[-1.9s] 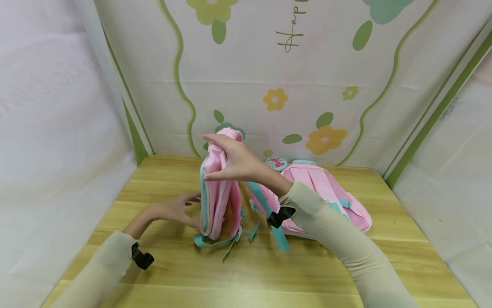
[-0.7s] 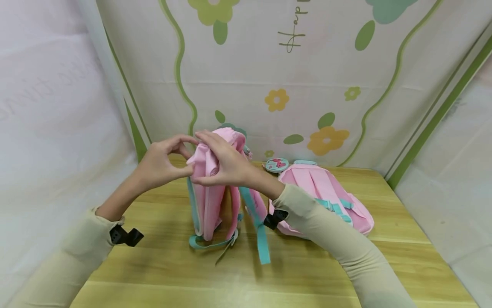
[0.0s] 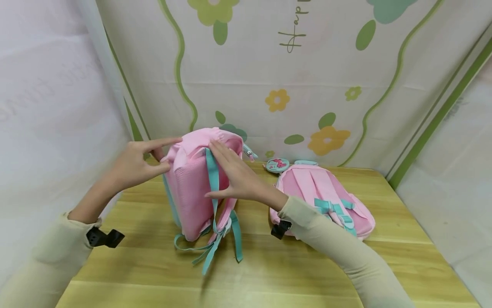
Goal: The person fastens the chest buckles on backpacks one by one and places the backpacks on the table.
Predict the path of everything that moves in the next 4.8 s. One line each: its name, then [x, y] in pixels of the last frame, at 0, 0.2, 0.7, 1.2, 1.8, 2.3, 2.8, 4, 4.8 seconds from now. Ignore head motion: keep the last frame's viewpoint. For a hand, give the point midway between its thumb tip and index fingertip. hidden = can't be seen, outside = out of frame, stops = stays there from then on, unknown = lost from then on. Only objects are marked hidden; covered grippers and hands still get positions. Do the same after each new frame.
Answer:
pink backpack with teal straps: [203, 183] [200, 182] [193, 182] [189, 182] [187, 182] [193, 184] [201, 186] [224, 201] hidden
left hand: [173, 153] [167, 154] [157, 156] [148, 160] [143, 169] [144, 177] [156, 182] [180, 212] [190, 193]
right hand: [206, 170] [213, 178] [218, 197] [216, 205] [217, 207] [226, 209] [232, 207] [254, 214] unknown

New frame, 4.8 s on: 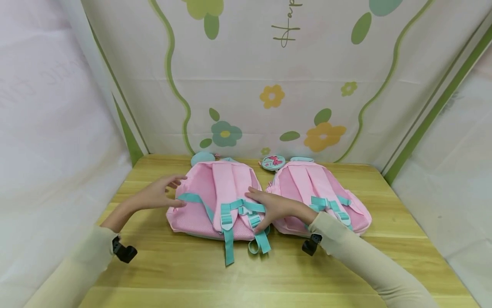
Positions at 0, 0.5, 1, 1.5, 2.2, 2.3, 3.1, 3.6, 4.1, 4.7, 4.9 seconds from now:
left hand: [184, 193] [223, 194] [238, 206] [239, 207] [228, 209] [227, 210] [220, 206] [216, 204] [211, 207] stops

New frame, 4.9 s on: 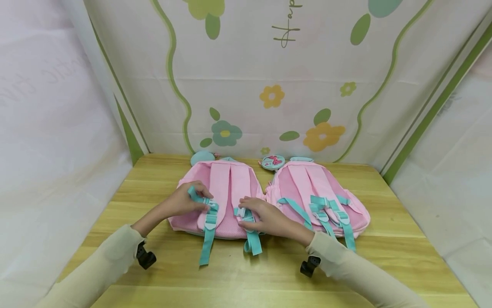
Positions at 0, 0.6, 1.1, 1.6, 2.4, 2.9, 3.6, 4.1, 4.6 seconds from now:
left hand: [209, 206] [212, 204] [214, 204] [214, 204] [215, 206] [219, 205] stops
right hand: [238, 217] [231, 215] [230, 217] [231, 216] [234, 211] [234, 209] [233, 209] stops

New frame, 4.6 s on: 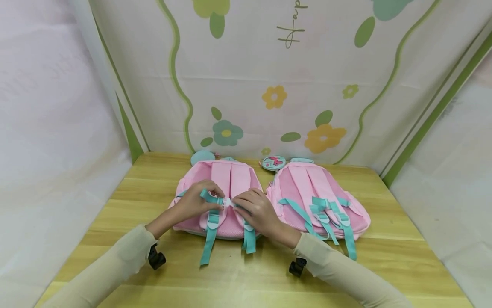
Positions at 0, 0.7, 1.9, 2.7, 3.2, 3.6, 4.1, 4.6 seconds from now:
left hand: [222, 205] [221, 204] [226, 202] [227, 203] [223, 205] [221, 208] [215, 199] [219, 187]

